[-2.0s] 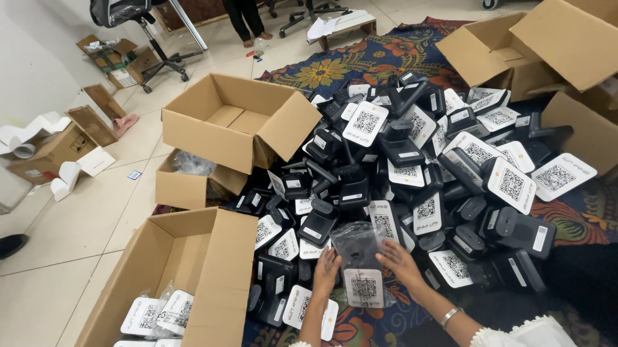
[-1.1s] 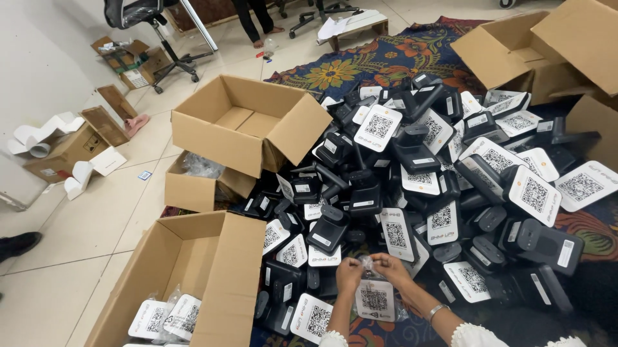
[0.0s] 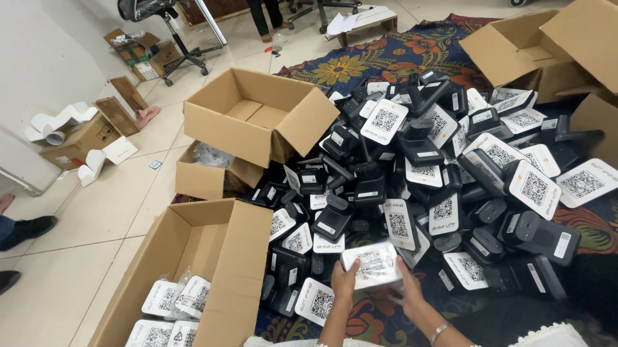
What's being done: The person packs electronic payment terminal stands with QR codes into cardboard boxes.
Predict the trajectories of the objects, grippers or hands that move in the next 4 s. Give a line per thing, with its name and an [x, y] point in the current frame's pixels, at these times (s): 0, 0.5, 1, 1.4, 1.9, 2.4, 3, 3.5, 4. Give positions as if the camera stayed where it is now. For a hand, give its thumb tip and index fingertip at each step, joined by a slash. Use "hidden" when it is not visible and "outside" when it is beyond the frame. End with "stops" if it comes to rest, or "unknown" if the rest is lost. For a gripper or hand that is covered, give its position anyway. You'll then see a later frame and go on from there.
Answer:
QR code stand in clear plastic bag: [372, 266] [353, 238] [289, 243] [208, 234] [216, 248] [222, 265] [208, 255] [212, 264] [212, 264]
left hand: [361, 261]/[351, 261] [345, 258]/[337, 249] [285, 257]/[277, 250] [209, 249]/[197, 247] [217, 262]/[202, 264] [211, 270]/[202, 271] [213, 275]/[202, 267] [157, 330]/[142, 319] outside
right hand: [398, 262]/[397, 268] [357, 245]/[361, 229] [291, 246]/[292, 218] [215, 235]/[214, 213] [196, 248]/[203, 223] [204, 254]/[214, 245] [215, 264]/[222, 266] [172, 334]/[167, 324] outside

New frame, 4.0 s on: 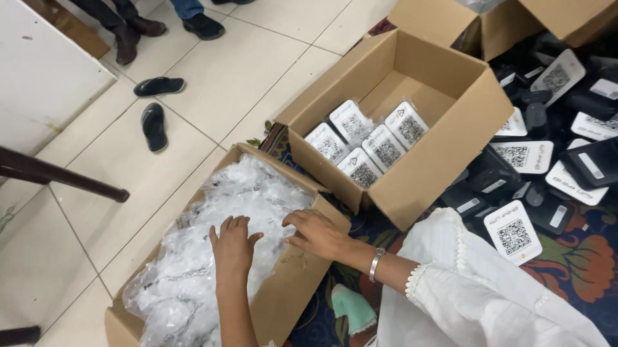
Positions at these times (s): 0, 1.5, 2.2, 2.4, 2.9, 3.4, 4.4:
clear plastic bag: hidden outside outside outside [595, 224] [540, 199] [585, 196]
left hand: [260, 235]/[246, 219] [610, 178]/[580, 190] [564, 176]/[556, 196] [553, 177]/[550, 202] [528, 175]/[527, 191] [489, 148]/[481, 154] [515, 149]/[501, 164]
right hand: [287, 240]/[287, 226] outside outside outside outside outside/[616, 222] outside

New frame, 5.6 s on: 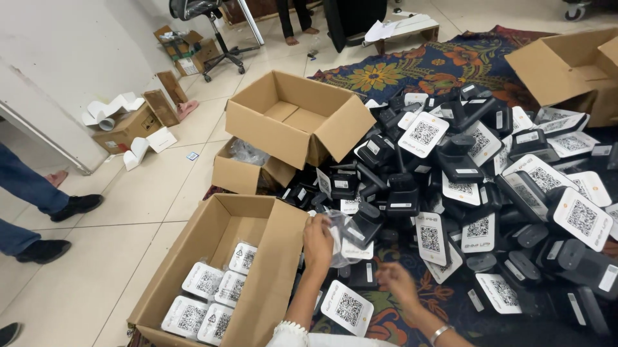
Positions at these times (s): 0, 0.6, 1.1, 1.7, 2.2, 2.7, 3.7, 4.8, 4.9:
QR code payment stand: [347, 308] [366, 315] [398, 306] [412, 282] [444, 238] [419, 254] [384, 270] [399, 311] [400, 308]
clear plastic bag: [334, 238] [321, 256] [352, 257] [360, 247] [387, 232] [378, 217] [383, 272] [399, 280] [400, 278]
left hand: [324, 226]/[328, 221] [310, 257]/[314, 239] [346, 254]/[353, 238] [341, 247]/[355, 234] [374, 242]/[389, 217] [379, 243]/[397, 215] [413, 278]/[419, 250] [369, 252]/[368, 250] [364, 252]/[364, 246]
right hand: [382, 270]/[380, 266] [366, 318]/[362, 285] [410, 300]/[414, 287] [426, 287]/[427, 282] [468, 250]/[456, 235] [442, 258]/[433, 249] [404, 256]/[400, 252] [431, 260]/[420, 253] [432, 244]/[426, 238]

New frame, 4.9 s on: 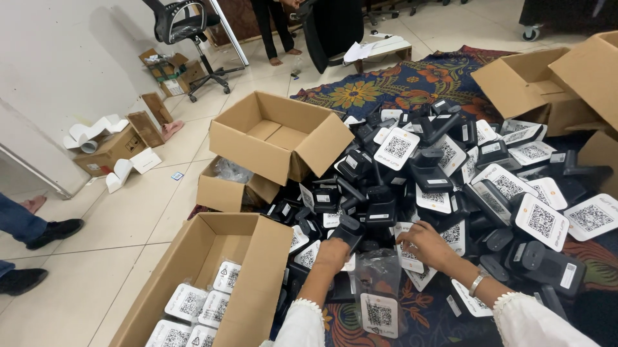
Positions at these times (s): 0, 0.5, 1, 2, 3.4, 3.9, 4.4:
QR code payment stand: [379, 314] [378, 315] [379, 318] [380, 322] [241, 260] [192, 252] [208, 266]
clear plastic bag: [378, 284] [376, 286] [377, 300] [380, 316] [239, 258] [189, 251] [204, 266]
left hand: [344, 262]/[343, 256] [361, 278]/[348, 265] [366, 278]/[372, 284] [386, 319]/[380, 297] [226, 271]/[221, 265] [194, 265]/[186, 262] [196, 292]/[190, 280]
right hand: [404, 250]/[398, 243] [387, 287]/[396, 272] [384, 280]/[380, 280] [388, 287]/[386, 291] [245, 267]/[255, 235] [204, 255]/[188, 234] [216, 263]/[209, 250]

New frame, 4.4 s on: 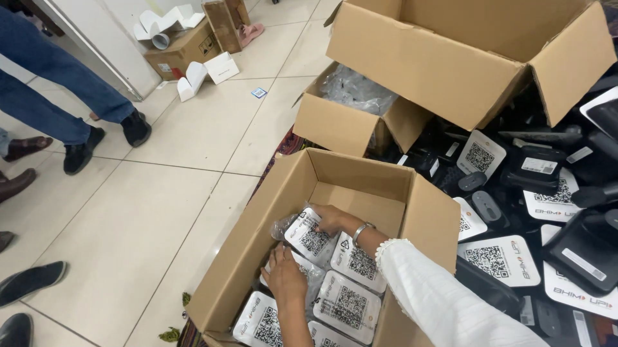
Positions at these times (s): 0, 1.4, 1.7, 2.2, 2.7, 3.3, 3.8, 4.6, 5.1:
QR code payment stand: [309, 234] [302, 260] stops
clear plastic bag: [304, 232] [302, 260] stops
QR code payment stand: [518, 334] [518, 334] [518, 334] [518, 334] [518, 334] [518, 334] [518, 334] [518, 334] [554, 341]
left hand: [294, 267]/[287, 248] outside/[300, 329] outside outside outside outside outside outside outside
right hand: [316, 231]/[307, 210] [335, 337]/[328, 315] outside outside outside outside outside outside outside/[558, 322]

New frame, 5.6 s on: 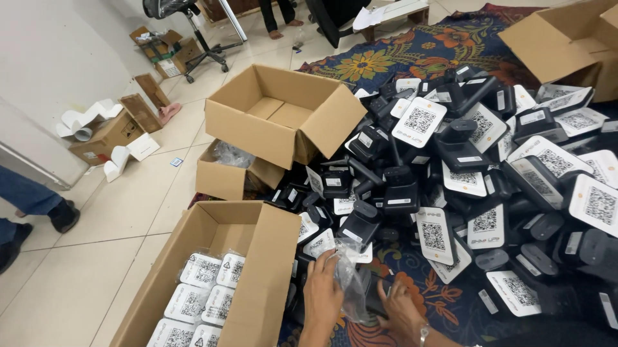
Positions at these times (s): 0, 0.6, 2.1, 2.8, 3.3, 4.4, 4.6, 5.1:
clear plastic bag: [351, 282] [373, 282] [410, 275] [410, 298] [405, 295] [406, 297] [406, 295] [409, 307]
QR code payment stand: [379, 294] [414, 281] [411, 269] [394, 297] [391, 298] [414, 331] stops
left hand: [331, 282]/[335, 258] [356, 273]/[367, 250] outside/[465, 307] [397, 287]/[403, 251] [390, 261]/[390, 258] [360, 266]/[353, 257] [373, 292]/[351, 266] [382, 283]/[391, 283]
right hand: [381, 322]/[384, 279] [429, 292]/[436, 280] [429, 284]/[423, 284] [419, 276]/[412, 271] [440, 301]/[436, 296] [433, 250]/[430, 241] [436, 274]/[436, 256] [419, 285]/[408, 280]

